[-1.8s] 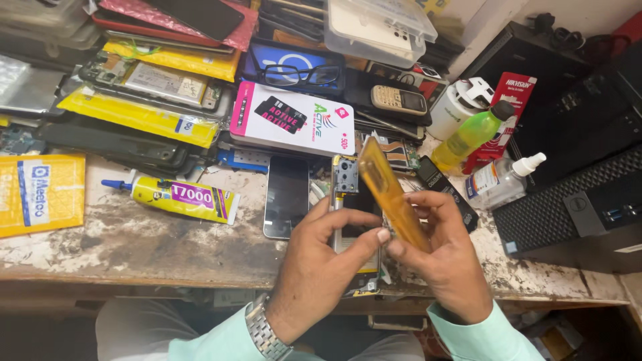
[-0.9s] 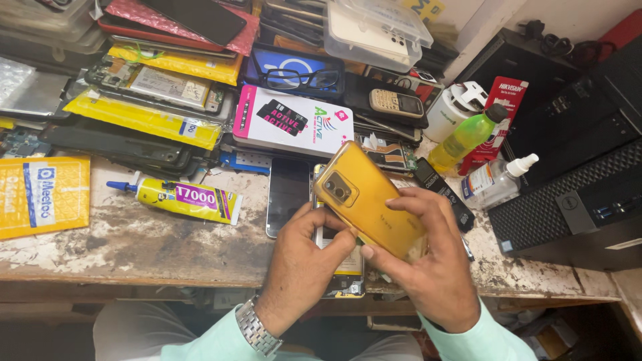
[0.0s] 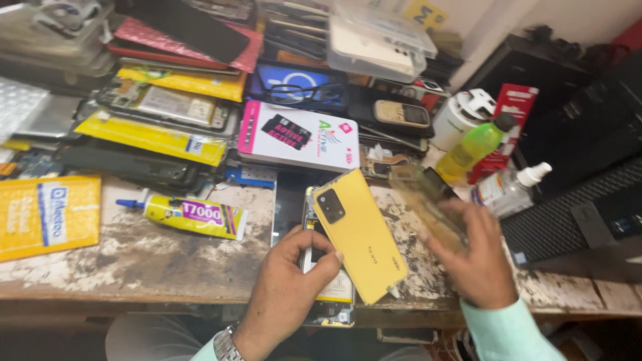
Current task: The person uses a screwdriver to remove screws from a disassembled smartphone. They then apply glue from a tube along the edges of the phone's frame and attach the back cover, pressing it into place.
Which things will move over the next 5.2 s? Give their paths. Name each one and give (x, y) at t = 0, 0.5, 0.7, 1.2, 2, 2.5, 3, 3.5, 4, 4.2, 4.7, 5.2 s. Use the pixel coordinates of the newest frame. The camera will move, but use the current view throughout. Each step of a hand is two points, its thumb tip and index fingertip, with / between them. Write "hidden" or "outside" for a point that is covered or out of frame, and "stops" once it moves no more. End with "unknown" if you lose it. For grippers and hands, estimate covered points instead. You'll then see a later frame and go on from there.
opened smartphone with exposed battery: (327, 263) (311, 268) (311, 268) (306, 268) (150, 274) (148, 287) (274, 285) (310, 296) (300, 300) (295, 297) (308, 298) (307, 299)
gold phone back cover: (361, 236) (335, 231) (332, 231) (364, 223) (410, 224) stops
yellowed clear phone case: (429, 209) (407, 219) (407, 219) (407, 219) hidden hidden hidden hidden hidden hidden hidden hidden
yellow T7000 glue tube: (194, 216) (194, 216) (194, 216) (194, 216) (194, 216) (223, 195) (364, 256) (393, 283) (392, 287) (416, 283) (429, 271) (417, 269)
small blue glue cap: (126, 203) (126, 203) (126, 203) (126, 203) (147, 197) (161, 193) (276, 282) (307, 297) (299, 299) (294, 304) (311, 322) (309, 327)
left hand: (338, 258)/(332, 258) (321, 258)/(316, 261) (320, 264)/(315, 264) (319, 273)/(317, 253) (145, 284)/(119, 241) (140, 285)/(149, 259) (287, 290)/(285, 272) (318, 305)/(318, 298) (308, 305)/(306, 298) (305, 308)/(301, 301) (324, 329)/(314, 316) (325, 333)/(315, 318)
right hand: (419, 229)/(442, 204) (377, 290)/(389, 247) (345, 302)/(357, 246) (369, 279)/(387, 236) (246, 235)/(251, 210) (255, 198)/(257, 187) (410, 246)/(407, 236) (444, 259)/(417, 263) (393, 277)/(376, 268) (414, 264)/(402, 256) (418, 254)/(414, 241) (403, 251)/(399, 239)

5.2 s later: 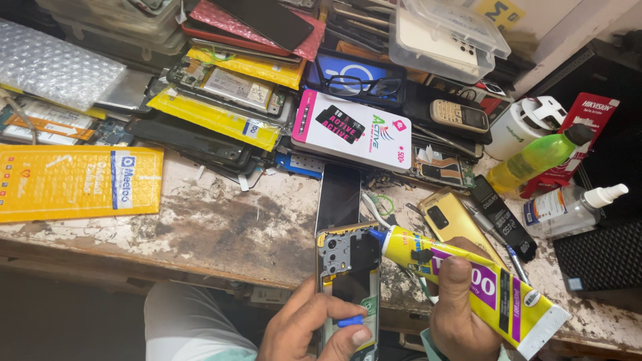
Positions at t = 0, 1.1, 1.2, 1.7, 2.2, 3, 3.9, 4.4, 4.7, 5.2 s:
opened smartphone with exposed battery: (348, 294) (341, 293) (342, 293) (339, 291) (335, 288) (329, 286) (321, 278) (319, 273) (317, 270) (310, 260)
yellow T7000 glue tube: (471, 281) (477, 278) (476, 279) (472, 283) (469, 287) (491, 293) (460, 313) (456, 317) (455, 321) (453, 327)
small blue glue cap: (349, 322) (335, 314) (336, 313) (328, 306) (324, 298) (315, 291) (308, 284) (305, 279) (303, 275) (297, 268)
left hand: (365, 331)/(353, 314) (346, 320)/(345, 311) (345, 321)/(346, 312) (338, 312)/(338, 305) (331, 304)/(335, 298) (321, 299)/(328, 292) (313, 291)/(319, 281) (311, 287)/(318, 278) (309, 281)/(316, 275) (302, 276)/(309, 264)
right hand: (455, 261)/(449, 248) (469, 255)/(461, 240) (466, 256)/(458, 242) (461, 261)/(451, 252) (456, 263)/(448, 256) (479, 274)/(469, 264) (444, 283)/(427, 287) (442, 287)/(433, 287) (439, 290)/(428, 298) (438, 295)/(426, 304)

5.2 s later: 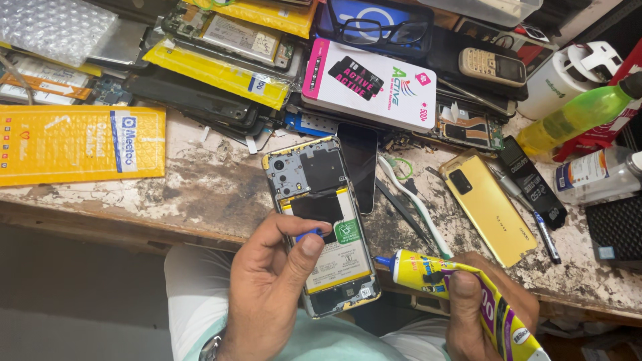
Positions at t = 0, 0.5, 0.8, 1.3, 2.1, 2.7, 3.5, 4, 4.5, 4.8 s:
opened smartphone with exposed battery: (321, 227) (318, 224) (318, 223) (315, 220) (312, 212) (309, 211) (302, 206) (299, 205) (302, 209) (307, 210)
yellow T7000 glue tube: (478, 299) (477, 301) (481, 307) (479, 307) (476, 305) (475, 305) (450, 308) (441, 307) (431, 307) (428, 301)
small blue glue cap: (307, 235) (305, 232) (306, 233) (305, 228) (303, 223) (301, 222) (300, 224) (298, 225) hidden hidden
left hand: (313, 243)/(320, 231) (311, 241)/(320, 229) (312, 242)/(320, 229) (310, 238)/(320, 226) (309, 229)/(320, 219) (309, 228)/(317, 218) (307, 232)/(316, 223) (306, 232)/(315, 223) (301, 232)/(319, 229) (308, 236)/(323, 237)
right hand: (460, 264)/(446, 273) (456, 268)/(446, 272) (449, 270)/(446, 279) (443, 272)/(442, 274) (446, 272)/(447, 272) (444, 275)/(447, 271) (423, 279)/(425, 275) (415, 280)/(419, 274) (403, 280)/(406, 274) (401, 275)/(403, 272)

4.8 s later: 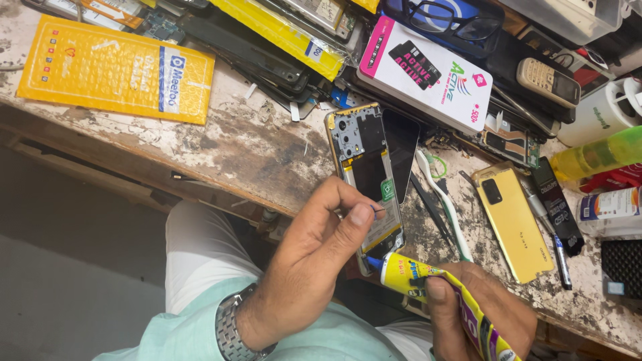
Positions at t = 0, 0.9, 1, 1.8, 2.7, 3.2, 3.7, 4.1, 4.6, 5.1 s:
opened smartphone with exposed battery: (364, 187) (372, 197) (372, 196) (388, 219) (395, 232) (393, 235) (396, 235) (398, 236) (399, 235) (385, 226)
yellow T7000 glue tube: (459, 303) (457, 288) (458, 288) (465, 277) (477, 259) (479, 254) (489, 244) (495, 236) (516, 237) (570, 254)
small blue glue cap: hidden hidden hidden hidden hidden hidden hidden hidden (383, 287) (367, 254)
left hand: (363, 212)/(373, 217) (362, 223)/(373, 234) (363, 225)/(374, 235) (372, 260)/(382, 269) (385, 272)/(396, 280) (385, 276)/(393, 284) (385, 277)/(393, 286) (386, 280)/(393, 288) (377, 277)/(386, 290) (376, 263)/(375, 255)
right hand: (436, 271)/(436, 269) (430, 254)/(432, 252) (431, 253)/(433, 251) (441, 247)/(443, 241) (451, 225)/(454, 227) (453, 218)/(458, 219) (463, 204)/(466, 204) (468, 200)/(471, 202) (492, 197)/(477, 208) (551, 232)/(528, 207)

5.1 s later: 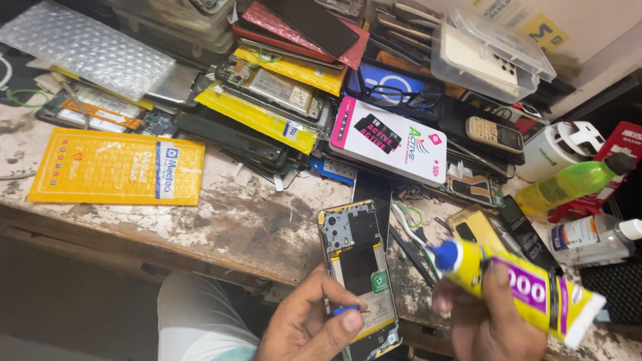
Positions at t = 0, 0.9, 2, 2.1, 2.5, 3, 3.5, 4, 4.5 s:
opened smartphone with exposed battery: (359, 281) (360, 267) (356, 266) (355, 266) (354, 270) (357, 281) (252, 260) (238, 246) (263, 236)
yellow T7000 glue tube: (522, 286) (491, 329) (492, 325) (491, 324) (476, 302) (471, 328) (369, 191) (289, 224) (312, 228)
small blue glue cap: (346, 310) (358, 294) (354, 294) (353, 294) (354, 298) (352, 304) (293, 172) hidden hidden
left hand: (354, 318)/(354, 310) (370, 308)/(367, 291) (366, 305)/(365, 291) (365, 306)/(364, 291) (365, 310)/(364, 295) (363, 319)/(363, 308) (230, 276)/(192, 201) (179, 267)/(159, 206) (266, 261)/(224, 204)
right hand: (501, 267)/(481, 246) (457, 310)/(448, 291) (461, 311)/(452, 294) (459, 311)/(451, 294) (455, 297)/(445, 276) (421, 314)/(422, 304) (358, 196)/(365, 164) (326, 234)/(272, 193) (382, 270)/(364, 254)

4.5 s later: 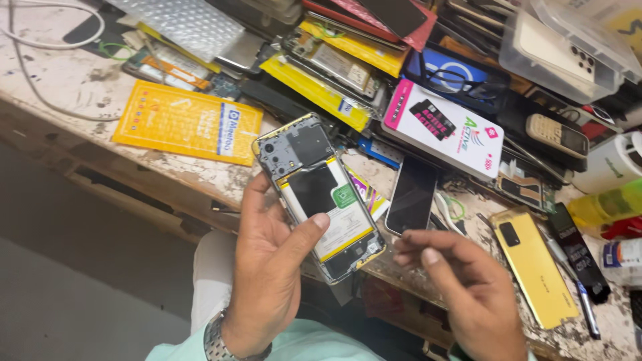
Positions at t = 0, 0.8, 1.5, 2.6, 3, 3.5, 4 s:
opened smartphone with exposed battery: (319, 199) (337, 214) (319, 207) (325, 205) (335, 209) (343, 210) (352, 207)
left hand: (320, 221)/(286, 164) (335, 234)/(304, 178) (320, 224)/(285, 172) (325, 217)/(307, 181) (340, 227)/(320, 185) (346, 224)/(322, 184) (357, 219)/(333, 179)
right hand: (427, 253)/(409, 236) (422, 265)/(416, 265) (468, 245)/(469, 252) (402, 269)/(414, 234) (373, 281)/(399, 218) (385, 256)/(398, 215) (351, 282)/(408, 209)

